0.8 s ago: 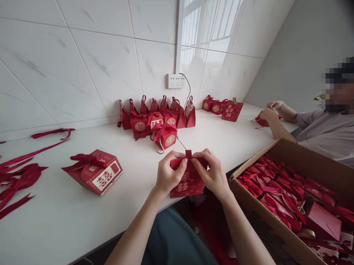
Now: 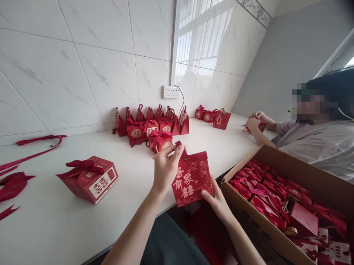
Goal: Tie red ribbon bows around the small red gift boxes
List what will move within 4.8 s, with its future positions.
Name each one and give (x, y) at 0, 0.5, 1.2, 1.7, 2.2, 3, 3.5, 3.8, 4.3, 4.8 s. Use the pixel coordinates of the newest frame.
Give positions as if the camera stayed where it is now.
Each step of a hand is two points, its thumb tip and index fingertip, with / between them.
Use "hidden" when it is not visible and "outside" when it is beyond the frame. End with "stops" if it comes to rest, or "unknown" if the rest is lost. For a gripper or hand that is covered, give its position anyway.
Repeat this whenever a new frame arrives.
red triangular gift box with loop handle: (192, 179) (241, 206) outside outside outside (314, 183) (328, 186) (321, 200) outside outside
left hand: (184, 146)/(187, 152) (209, 146)/(221, 153) (256, 198)/(253, 206) (255, 195)/(256, 203) (257, 194)/(256, 204) (293, 178)/(298, 186) (321, 199)/(311, 197) unknown
right hand: (202, 188)/(200, 172) (278, 223)/(262, 196) outside outside outside/(350, 210) outside/(338, 210) outside/(347, 208) outside/(316, 207) outside outside

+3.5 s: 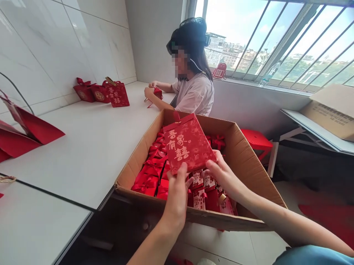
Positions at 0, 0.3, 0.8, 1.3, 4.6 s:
red triangular gift box with loop handle: (188, 144) (189, 156) (224, 138) (234, 148) hidden
right hand: (202, 158)/(200, 154) (204, 147)/(188, 163) (233, 142)/(240, 135) (237, 141)/(246, 139) unknown

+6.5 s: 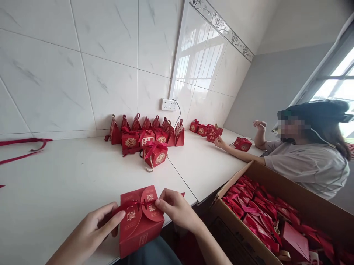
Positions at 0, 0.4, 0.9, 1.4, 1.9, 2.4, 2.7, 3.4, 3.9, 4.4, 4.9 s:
red rectangular gift box with ribbon bow: (141, 218) (147, 218) (152, 217) (152, 218) (154, 218) (153, 220) (155, 219) (151, 225) (153, 225) (151, 228) (150, 231)
left hand: (126, 211)/(117, 225) (133, 202)/(121, 219) (132, 221)/(116, 241) (140, 196)/(140, 202) (133, 215)/(119, 231) (130, 218)/(116, 235) (131, 220)/(115, 237) (132, 224)/(115, 246) (141, 217)/(129, 238) (140, 219)/(130, 240) (143, 204)/(143, 203)
right hand: (155, 199)/(161, 207) (163, 201)/(169, 211) (168, 193)/(175, 200) (171, 209)/(178, 225) (172, 194)/(175, 206) (173, 204)/(180, 212) (176, 205)/(184, 211) (170, 201)/(180, 211) (172, 212)/(178, 221) (153, 210)/(145, 213) (150, 204)/(154, 201)

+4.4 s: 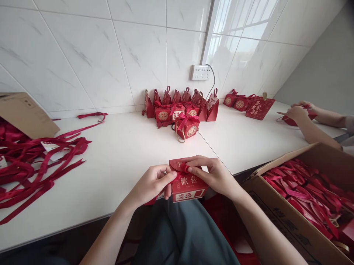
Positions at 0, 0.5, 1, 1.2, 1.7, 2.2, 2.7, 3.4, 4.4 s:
left hand: (178, 172)/(171, 184) (180, 162)/(179, 162) (179, 164)/(175, 170) (179, 167)/(176, 174) (188, 158)/(190, 157) (193, 157)/(185, 158) (181, 169)/(184, 170) (184, 166)/(186, 170) (182, 160)/(189, 165)
right hand: (189, 168)/(182, 169) (186, 163)/(189, 162) (187, 163)/(182, 162) (187, 164)/(181, 163) (188, 166)/(183, 168) (188, 168)/(182, 172) (187, 164)/(185, 166) stops

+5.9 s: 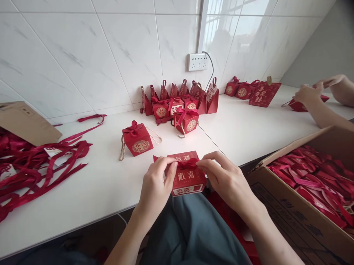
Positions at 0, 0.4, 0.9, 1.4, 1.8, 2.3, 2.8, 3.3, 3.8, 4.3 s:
red rectangular gift box with ribbon bow: (186, 174) (187, 175) (185, 174) (185, 174) (185, 175) (187, 176) (190, 179) (189, 179) (189, 178) (193, 176)
left hand: (174, 165)/(176, 167) (175, 168)/(177, 169) (174, 168)/(177, 171) (178, 165)/(176, 171) (173, 165)/(172, 173) (173, 166)/(173, 175) (175, 167)/(174, 175) (176, 166)/(175, 177) (176, 167)/(178, 177) (177, 171)/(184, 163)
right hand: (205, 165)/(196, 166) (203, 168)/(199, 170) (192, 159)/(205, 178) (193, 163)/(205, 178) (197, 162)/(207, 176) (203, 161)/(212, 173) (172, 153)/(175, 157) (191, 162)/(189, 159) (191, 170)/(188, 170) (210, 155)/(205, 152)

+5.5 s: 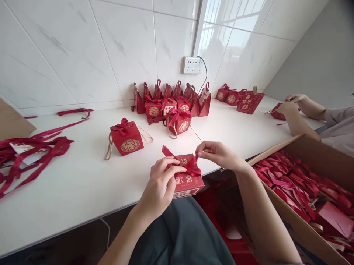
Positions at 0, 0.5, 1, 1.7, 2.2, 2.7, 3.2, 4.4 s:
red rectangular gift box with ribbon bow: (186, 177) (181, 177) (181, 179) (182, 174) (184, 175) (184, 173) (183, 168) (188, 163)
left hand: (170, 173)/(185, 170) (174, 172)/(173, 172) (172, 168)/(170, 174) (170, 170)/(160, 182) (167, 170)/(158, 181) (167, 169)/(161, 180) (168, 166)/(162, 168) (179, 182)/(174, 197)
right hand: (195, 154)/(197, 156) (187, 174)/(184, 166) (184, 168)/(178, 168) (199, 161)/(205, 174) (197, 161)/(203, 173) (199, 158)/(202, 170) (195, 179)/(203, 154) (199, 178)/(202, 190)

